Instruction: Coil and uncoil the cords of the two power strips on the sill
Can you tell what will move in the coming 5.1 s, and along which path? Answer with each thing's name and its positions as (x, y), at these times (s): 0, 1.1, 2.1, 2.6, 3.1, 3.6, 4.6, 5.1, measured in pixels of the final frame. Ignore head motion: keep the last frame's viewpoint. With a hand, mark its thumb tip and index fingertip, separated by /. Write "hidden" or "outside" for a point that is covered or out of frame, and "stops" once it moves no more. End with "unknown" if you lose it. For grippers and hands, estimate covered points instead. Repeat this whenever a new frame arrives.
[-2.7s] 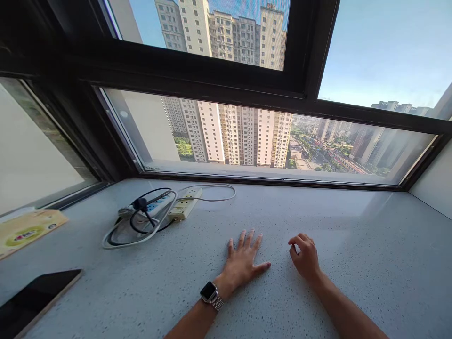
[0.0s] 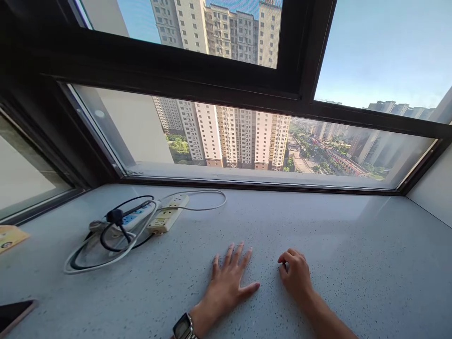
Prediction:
left hand: (257, 283)/(250, 249) (258, 281)/(250, 249) (258, 280)/(251, 248) (259, 280)/(252, 248) (261, 281)/(252, 248) (262, 279)/(252, 247) (263, 279)/(254, 248) (166, 224)/(142, 217)

